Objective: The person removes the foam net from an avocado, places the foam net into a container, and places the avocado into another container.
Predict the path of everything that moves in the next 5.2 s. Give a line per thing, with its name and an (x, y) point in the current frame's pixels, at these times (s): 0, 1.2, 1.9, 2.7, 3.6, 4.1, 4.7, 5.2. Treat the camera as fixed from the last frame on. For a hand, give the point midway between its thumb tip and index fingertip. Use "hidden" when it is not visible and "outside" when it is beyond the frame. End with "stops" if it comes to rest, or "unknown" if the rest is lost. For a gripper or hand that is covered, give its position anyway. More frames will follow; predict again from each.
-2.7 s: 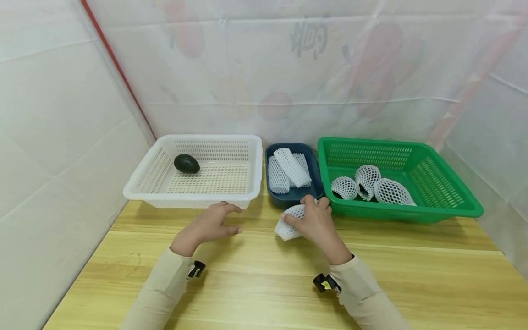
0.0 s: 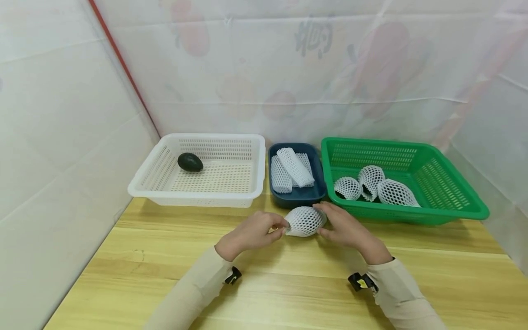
dark green avocado: (304, 221) (300, 221) (300, 220) (300, 219) (296, 219) (290, 221) stops
left hand: (289, 233) (281, 221) (286, 224) (292, 223) (285, 224) (284, 222) (284, 224) (285, 227)
right hand: (321, 220) (318, 222) (320, 223) (322, 223) (325, 225) (323, 227) (319, 226) (311, 226)

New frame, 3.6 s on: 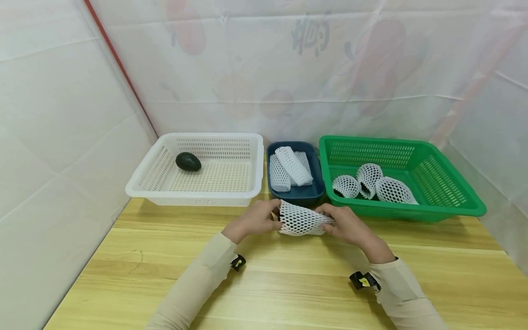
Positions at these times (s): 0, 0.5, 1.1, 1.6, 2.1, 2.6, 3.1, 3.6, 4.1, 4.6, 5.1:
dark green avocado: (295, 218) (288, 219) (288, 221) (289, 222) (288, 222) (285, 219) (283, 220) (281, 219) (283, 219) (285, 219) (279, 220)
right hand: (323, 223) (322, 225) (317, 225) (310, 225) (313, 224) (315, 221) (316, 223) (317, 223) (308, 220) (304, 222) (310, 218)

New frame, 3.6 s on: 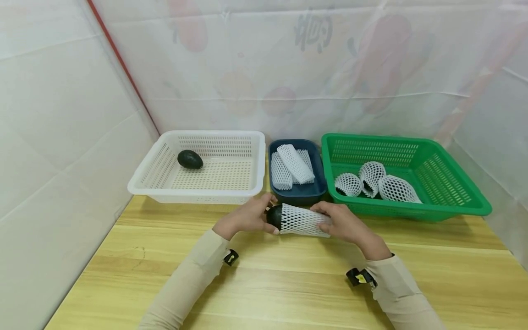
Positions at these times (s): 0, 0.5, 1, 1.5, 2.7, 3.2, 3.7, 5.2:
dark green avocado: (283, 217) (285, 217) (286, 218) (280, 218) (255, 220) (245, 221) (238, 220) (235, 207)
white foam net: (303, 221) (301, 221) (299, 221) (304, 220) (302, 189) (298, 174) (287, 164) (286, 165)
left hand: (281, 219) (285, 222) (287, 222) (282, 222) (257, 225) (246, 226) (237, 225) (234, 211)
right hand: (319, 221) (309, 219) (306, 221) (312, 217) (313, 183) (310, 164) (300, 159) (287, 188)

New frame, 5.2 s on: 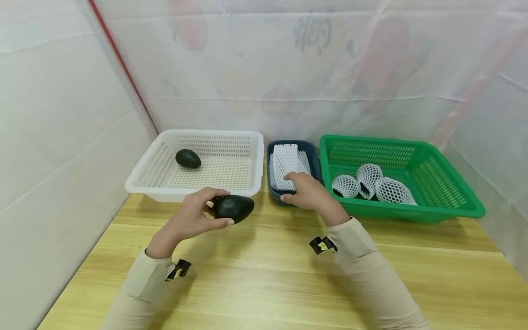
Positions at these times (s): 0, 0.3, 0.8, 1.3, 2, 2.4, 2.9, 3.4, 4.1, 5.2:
dark green avocado: (233, 207) (233, 198) (227, 185) (229, 175) (209, 159) stops
left hand: (232, 211) (231, 202) (227, 188) (230, 175) (242, 183) (264, 189) (282, 196) (297, 202) (307, 211) (319, 218)
right hand: (286, 188) (280, 193) (271, 199) (264, 202) (271, 200) (285, 194) (303, 188) (317, 181) (338, 178) (345, 176)

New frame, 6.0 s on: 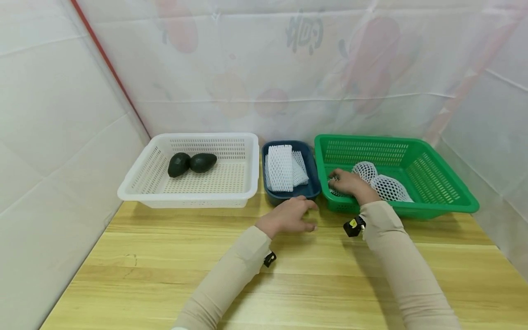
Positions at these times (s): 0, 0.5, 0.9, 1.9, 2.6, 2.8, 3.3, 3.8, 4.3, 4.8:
dark green avocado: (337, 185) (341, 181) (342, 175) (335, 165) (322, 175) (319, 178) (310, 189) (302, 198) (295, 208) (286, 214)
white foam net: (337, 185) (340, 182) (341, 176) (335, 168) (321, 178) (319, 180) (309, 190) (301, 199) (294, 209) (285, 214)
left hand: (322, 221) (322, 215) (322, 210) (300, 211) (286, 216) (283, 216) (275, 220) (267, 223) (257, 223) (247, 223)
right hand: (335, 179) (338, 174) (339, 168) (337, 160) (327, 171) (323, 174) (314, 185) (305, 197) (298, 208) (291, 217)

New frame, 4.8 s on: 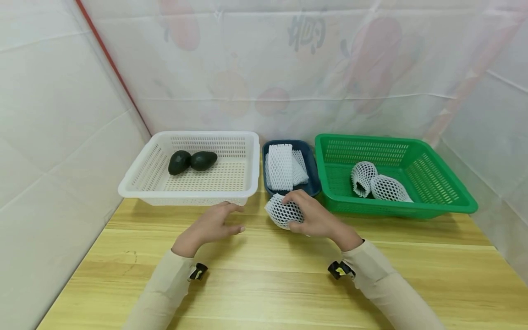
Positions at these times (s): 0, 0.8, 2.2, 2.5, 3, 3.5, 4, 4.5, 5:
dark green avocado: (285, 213) (282, 217) (282, 222) (282, 222) (282, 222) (281, 221) (281, 220) (277, 220) (272, 220)
white foam net: (285, 213) (283, 218) (285, 224) (285, 223) (286, 223) stops
left hand: (246, 221) (243, 223) (260, 221) (263, 217) (268, 217) (272, 226) (272, 221) stops
right hand: (291, 216) (289, 215) (304, 229) (307, 228) (307, 223) (307, 220) (307, 221) (310, 222) (313, 220)

